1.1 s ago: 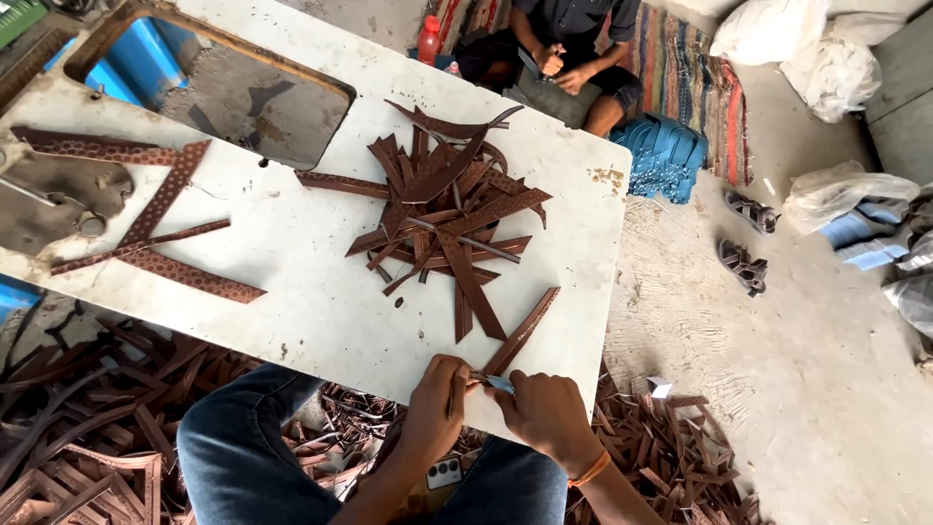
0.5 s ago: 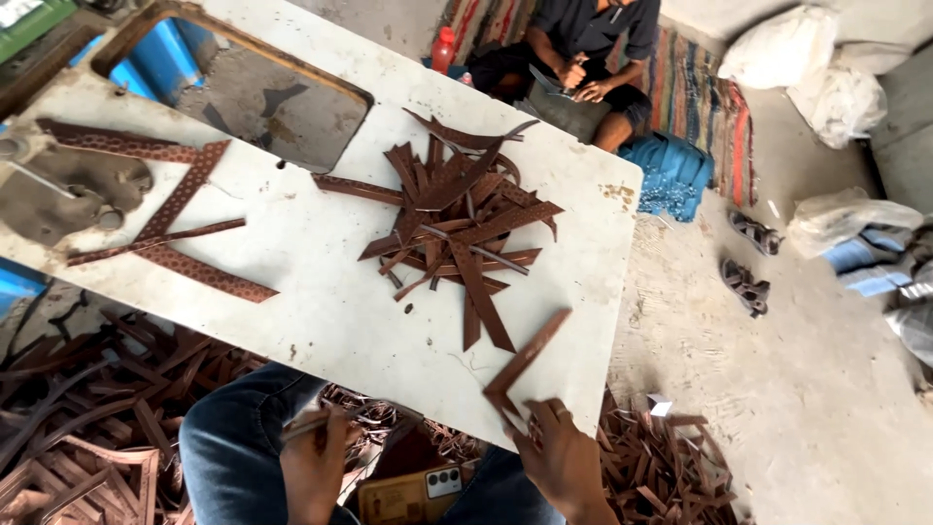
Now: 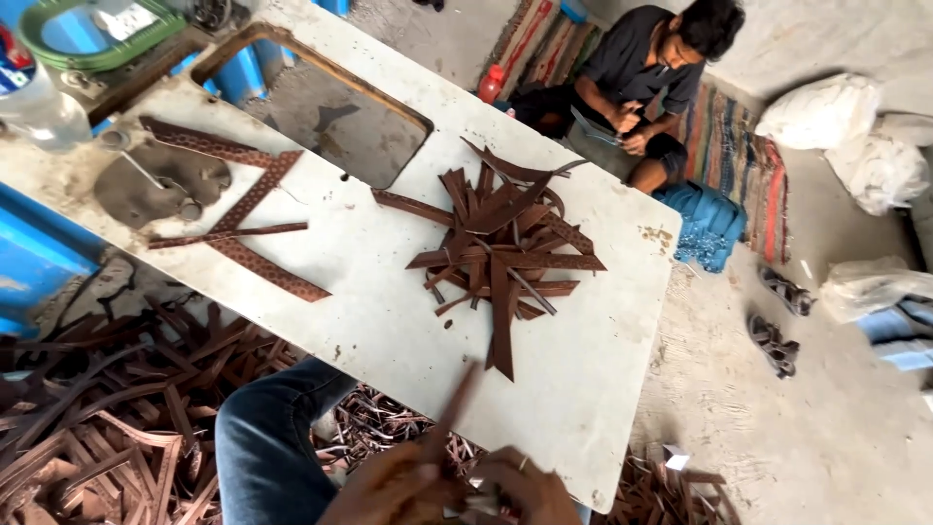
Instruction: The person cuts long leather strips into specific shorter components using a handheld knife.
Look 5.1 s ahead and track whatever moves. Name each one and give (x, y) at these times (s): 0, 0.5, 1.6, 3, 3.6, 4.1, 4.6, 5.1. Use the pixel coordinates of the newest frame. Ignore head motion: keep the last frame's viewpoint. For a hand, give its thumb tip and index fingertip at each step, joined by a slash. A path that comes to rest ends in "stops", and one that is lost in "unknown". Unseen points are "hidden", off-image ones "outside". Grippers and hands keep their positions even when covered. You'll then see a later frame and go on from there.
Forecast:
brown V-shaped leather strap: (500, 277) (496, 280) (553, 414) (546, 383) stops
small handheld knife: hidden (505, 325) hidden (561, 429) (552, 419) (549, 414) stops
right hand: (472, 500)/(482, 467) (494, 330)/(519, 317) (654, 466)/(653, 462) (553, 421)/(564, 437) (547, 419)/(565, 447) (547, 416)/(561, 438) stops

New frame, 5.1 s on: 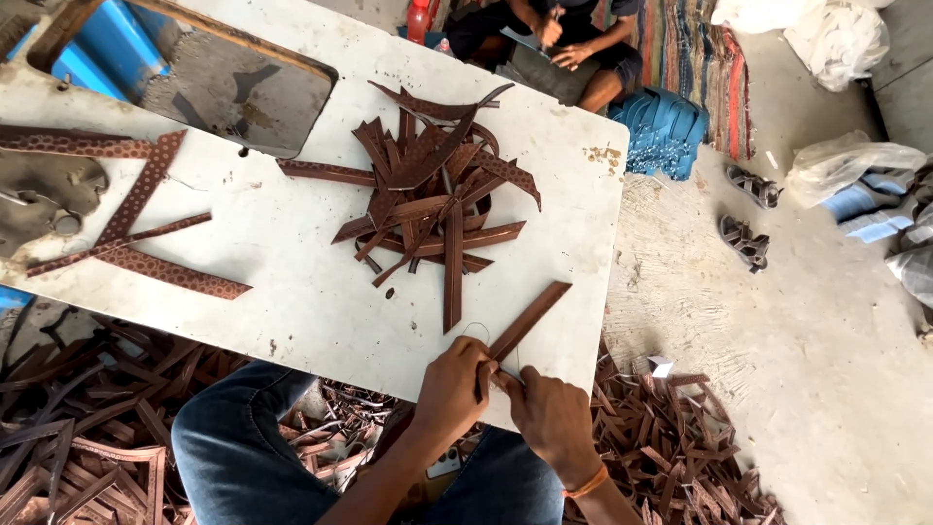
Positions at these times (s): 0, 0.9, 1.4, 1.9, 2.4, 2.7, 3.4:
left hand: (490, 362)/(483, 363) (482, 371)/(483, 364) (480, 362)/(477, 359) (466, 350)/(469, 355) (463, 348)/(468, 355) (471, 363)/(466, 356) (472, 372)/(470, 362)
right hand: (509, 380)/(526, 401) (503, 384)/(523, 400) (504, 377)/(523, 395) (498, 382)/(521, 404) (489, 376)/(510, 394) stops

